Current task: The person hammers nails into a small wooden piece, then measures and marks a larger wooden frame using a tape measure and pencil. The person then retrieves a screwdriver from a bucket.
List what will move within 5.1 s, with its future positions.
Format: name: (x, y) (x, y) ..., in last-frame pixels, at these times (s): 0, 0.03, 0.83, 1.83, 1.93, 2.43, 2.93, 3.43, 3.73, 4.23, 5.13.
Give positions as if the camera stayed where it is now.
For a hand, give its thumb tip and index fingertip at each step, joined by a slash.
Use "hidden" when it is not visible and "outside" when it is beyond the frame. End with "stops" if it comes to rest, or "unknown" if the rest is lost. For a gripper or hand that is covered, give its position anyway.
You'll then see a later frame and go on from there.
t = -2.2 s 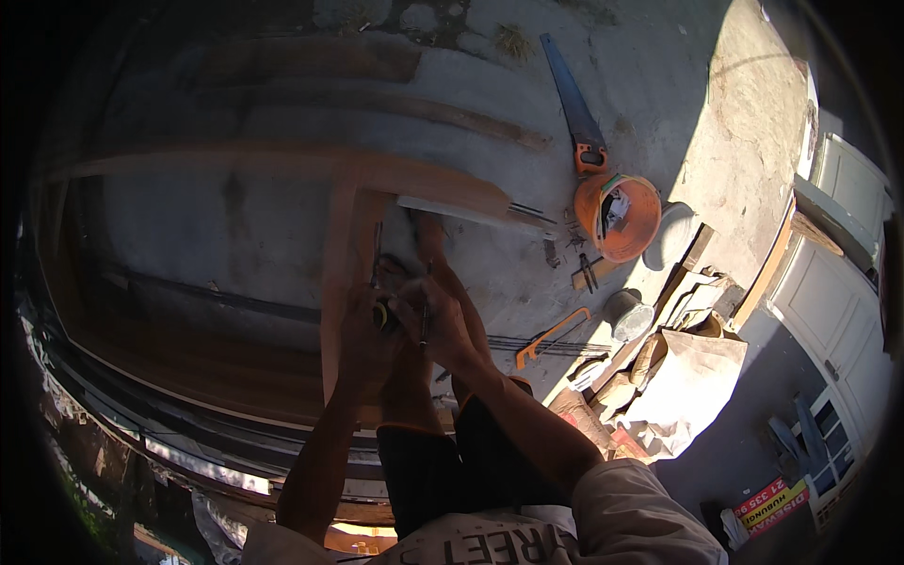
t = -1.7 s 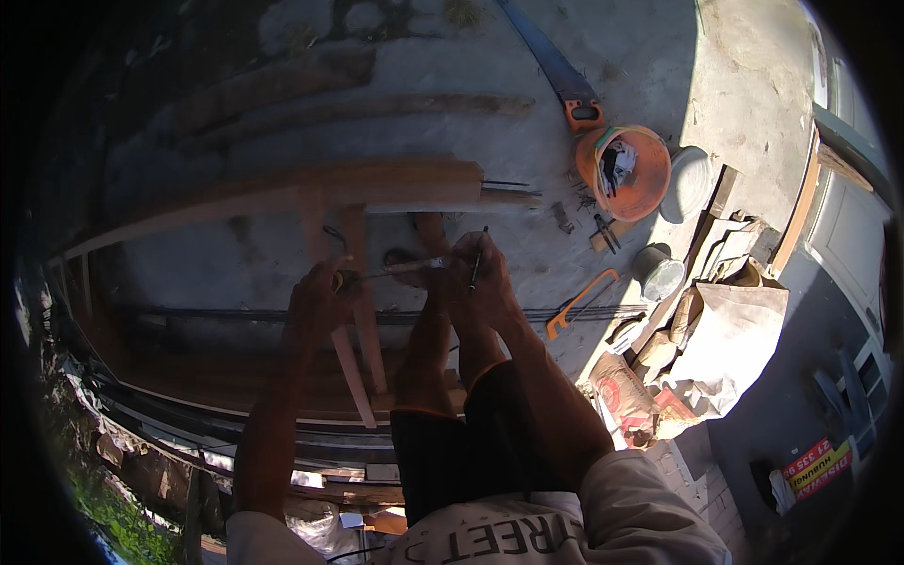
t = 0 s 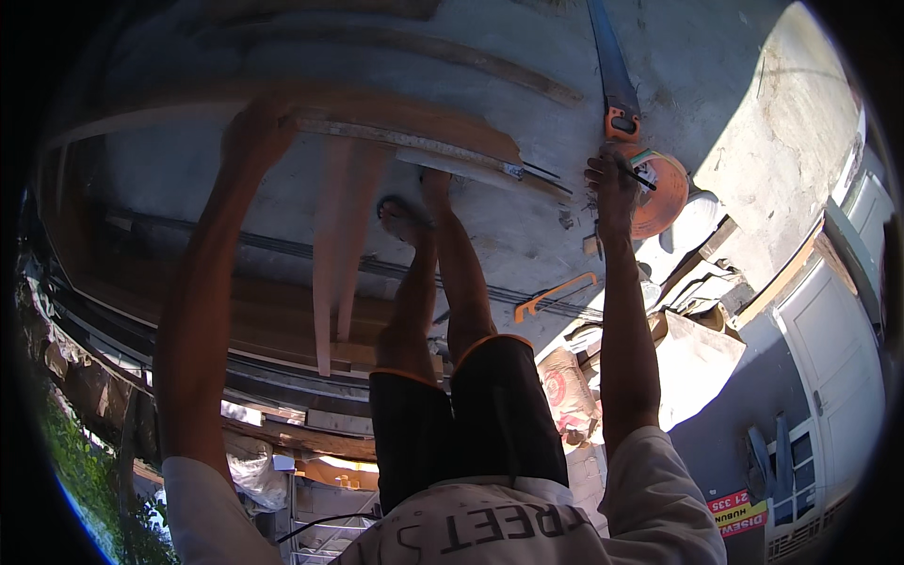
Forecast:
tape measure: (287, 123) (289, 129) (365, 149) (368, 146) (369, 147) (372, 146) (369, 146) (277, 138) (285, 119) stops
black pencil: (634, 174) (634, 188) (597, 236) (570, 199) (574, 175) (582, 185) (615, 198) (575, 201) (518, 123) (525, 136) (500, 149)
left hand: (296, 118)/(287, 106) (300, 119)/(291, 107) (373, 148)/(359, 140) (374, 148)/(360, 141) (377, 147)/(363, 139) (381, 145)/(367, 141) (377, 145)/(364, 138) (286, 133)/(277, 131) (295, 119)/(280, 121) stops
right hand: (609, 158)/(601, 152) (613, 166)/(604, 159) (582, 216)/(577, 211) (551, 175)/(541, 166) (546, 161)/(537, 157) (563, 162)/(553, 155) (599, 190)/(598, 181) (559, 177)/(558, 168) (476, 121)/(472, 119) (480, 129)/(483, 131) (461, 142)/(464, 141)

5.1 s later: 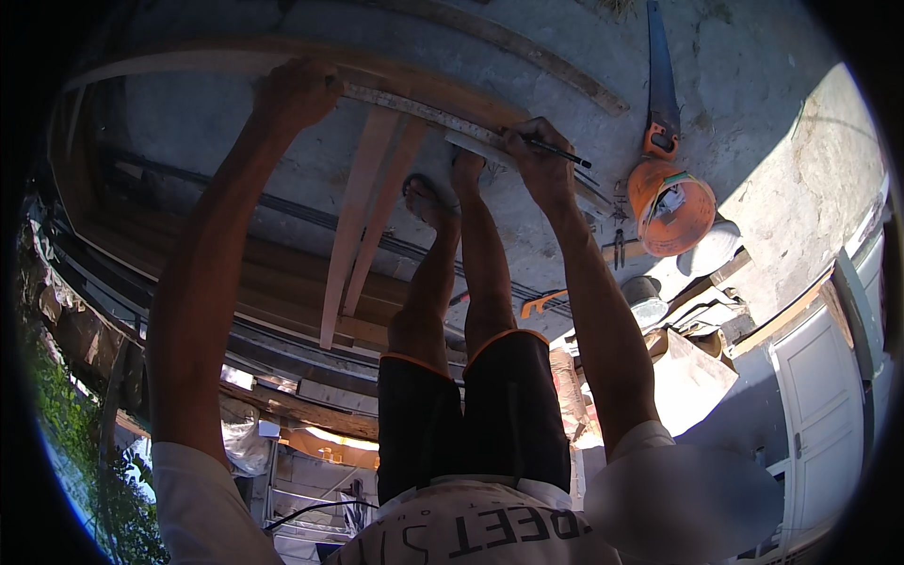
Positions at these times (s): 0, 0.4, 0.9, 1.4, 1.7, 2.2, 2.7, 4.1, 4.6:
tape measure: (331, 85) (329, 85) (327, 90) (320, 91) (342, 78) (347, 81) (347, 82) (313, 81) (185, 70)
black pencil: (551, 148) (555, 147) (602, 174) (603, 226) (583, 268) (495, 94) (484, 73) (506, 89) (416, 37)
left hand: (340, 85)/(326, 79) (339, 83)/(322, 79) (338, 90)/(326, 90) (335, 96)/(320, 90) (352, 88)/(339, 80) (356, 83)/(343, 75) (360, 86)/(345, 76) (326, 85)/(308, 75) (194, 68)/(185, 65)
right hand: (513, 134)/(516, 134) (513, 132)/(515, 130) (566, 147)/(566, 150) (583, 194)/(576, 186) (571, 234)/(569, 222) (444, 84)/(449, 88) (432, 80)/(431, 84) (451, 80)/(454, 82) (368, 46)/(372, 49)

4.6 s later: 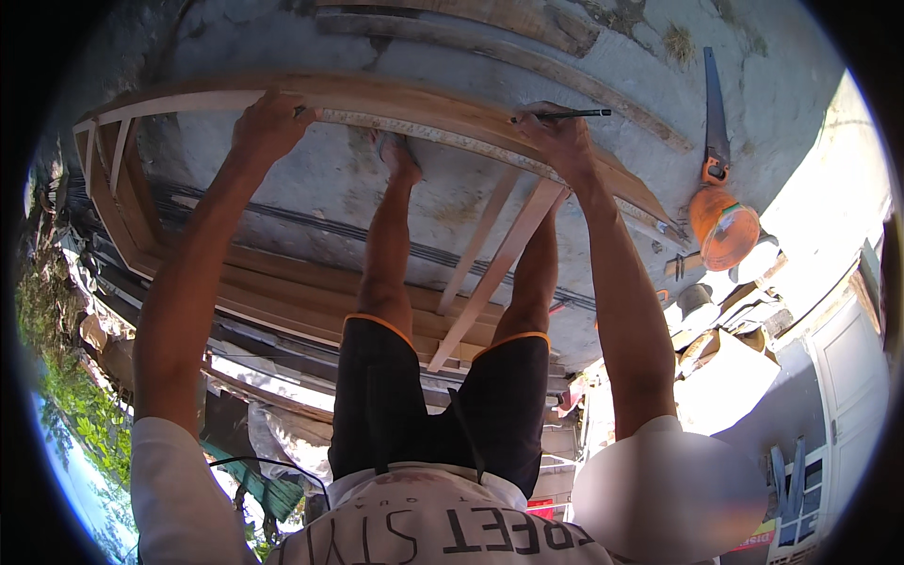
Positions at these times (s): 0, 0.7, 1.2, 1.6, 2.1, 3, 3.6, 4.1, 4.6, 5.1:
tape measure: (301, 112) (299, 99) (298, 65) (302, 79) (293, 93) (296, 103) (289, 105) (280, 108) stops
black pencil: (564, 114) (552, 110) (600, 154) (610, 181) (594, 162) (537, 92) (544, 110) stops
left hand: (317, 111)/(297, 105) (311, 101)/(296, 96) (313, 65)/(289, 69) (312, 78)/(289, 84) (304, 94)/(292, 89) (311, 105)/(296, 100) (308, 105)/(292, 102) (299, 111)/(282, 112) stops
right hand: (522, 117)/(519, 117) (510, 121)/(511, 127) (578, 136)/(575, 135) (591, 162)/(588, 155) (581, 150)/(573, 140) (495, 105)/(501, 110) (501, 123)/(503, 126) (499, 124)/(495, 128) (498, 121)/(496, 125) (500, 129)/(495, 130)

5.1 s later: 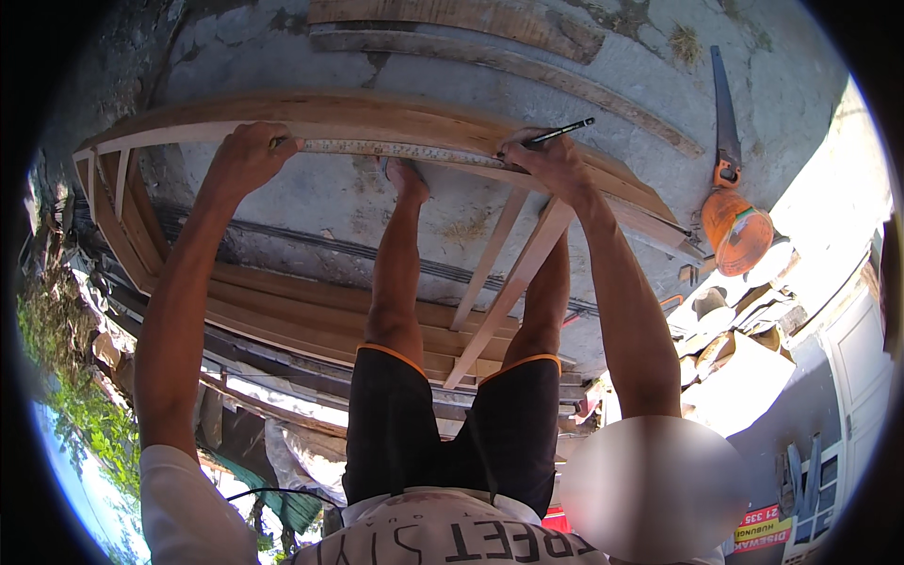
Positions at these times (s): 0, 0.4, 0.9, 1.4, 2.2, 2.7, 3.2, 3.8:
tape measure: (278, 143) (271, 146) (269, 185) (292, 181) (295, 148) (296, 139) (289, 137) (258, 135)
black pencil: (552, 134) (554, 141) (547, 192) (642, 321) (549, 334) (542, 320) (554, 292) (592, 173)
left hand: (297, 143)/(281, 147) (290, 145)/(273, 147) (287, 182)/(275, 189) (306, 182)/(295, 179) (309, 151)/(293, 148) (309, 142)/(295, 133) (306, 140)/(289, 134) (275, 136)/(264, 132)
right hand: (510, 150)/(504, 151) (509, 150)/(503, 145) (534, 171)/(530, 154) (654, 302)/(656, 290) (554, 313)/(555, 303) (536, 302)/(542, 286) (543, 277)/(542, 256) (538, 155)/(541, 154)

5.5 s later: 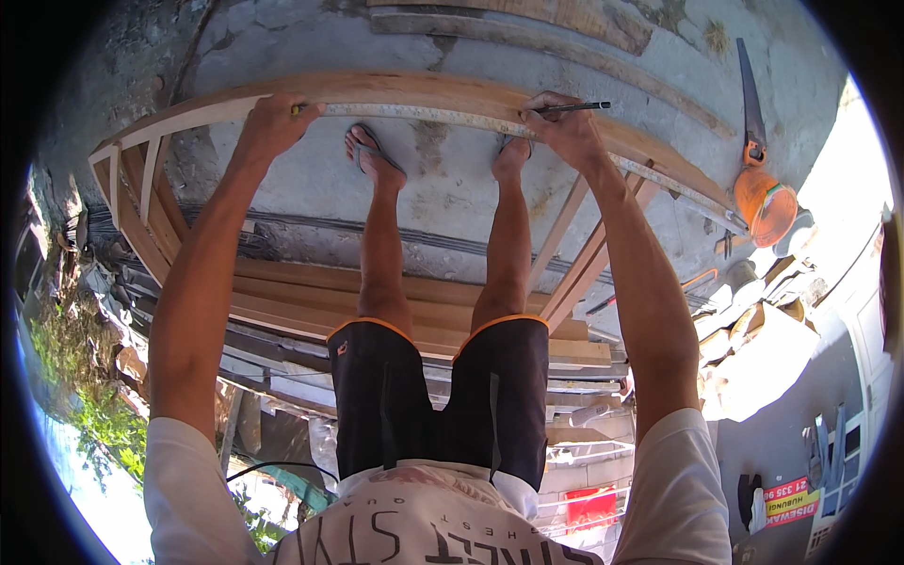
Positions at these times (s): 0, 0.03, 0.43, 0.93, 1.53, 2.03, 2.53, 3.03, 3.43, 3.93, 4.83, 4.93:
tape measure: (299, 109) (300, 110) (302, 108) (300, 110) (288, 103) (237, 110) (234, 116) (231, 119) (228, 123) (236, 117) (190, 118) (190, 119)
black pencil: (568, 107) (572, 109) (573, 110) (567, 111) (597, 115) (533, 74) (488, 84) (489, 91) (483, 92) (521, 87) (491, 46) (473, 50)
left hand: (322, 107)/(303, 112) (322, 107)/(304, 112) (323, 107)/(304, 110) (321, 107)/(303, 107) (303, 102)/(291, 99) (249, 108)/(242, 106) (248, 112)/(240, 110) (247, 118)/(236, 117) (242, 120)/(232, 116) (247, 111)/(240, 110) (198, 114)/(193, 111) (197, 114)/(193, 112)
right hand: (526, 114)/(525, 110) (526, 115)/(525, 111) (526, 111)/(525, 108) (527, 113)/(525, 111) (543, 96)/(541, 92) (478, 71)/(479, 70) (445, 89)/(447, 88) (444, 94)/(444, 93) (439, 95)/(440, 92) (470, 71)/(472, 68) (430, 28)/(442, 32) (417, 35)/(427, 39)

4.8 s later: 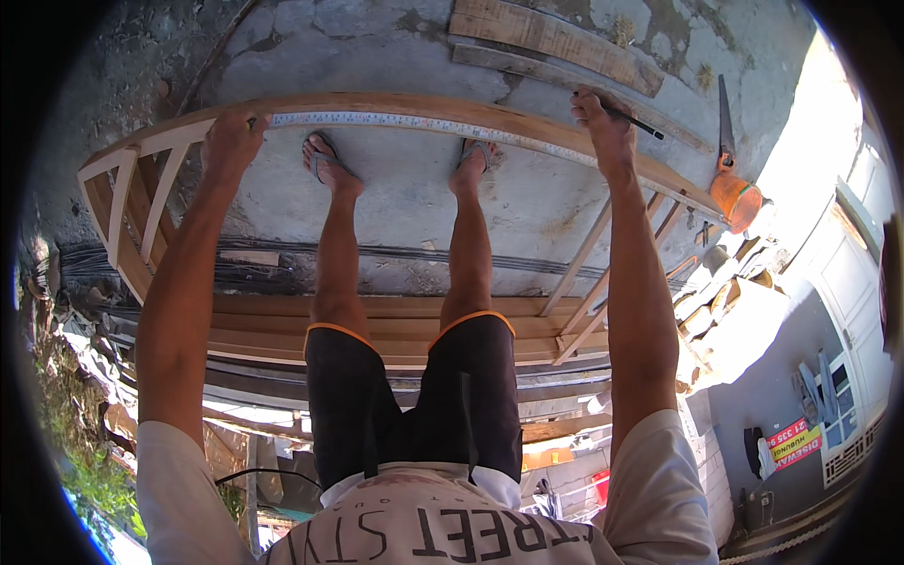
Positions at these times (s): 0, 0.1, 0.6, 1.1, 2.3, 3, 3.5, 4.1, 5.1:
tape measure: (253, 121) (253, 123) (250, 121) (249, 123) (248, 125) (186, 138) (193, 133) stops
black pencil: (626, 117) (612, 117) (561, 117) (533, 122) (547, 122) (503, 86) (484, 112) (459, 112) (484, 115)
left hand: (268, 118)/(254, 115) (267, 118)/(254, 116) (264, 117)/(252, 114) (264, 118)/(250, 115) (264, 118)/(249, 117) (198, 132)/(189, 126) (202, 127)/(193, 123) stops
right hand: (584, 91)/(577, 91) (571, 93)/(564, 93) (514, 110)/(509, 111) (494, 124)/(488, 120) (502, 116)/(496, 115) (453, 83)/(450, 82) (434, 110)/(435, 108) (418, 116)/(416, 110) (435, 101)/(433, 96)

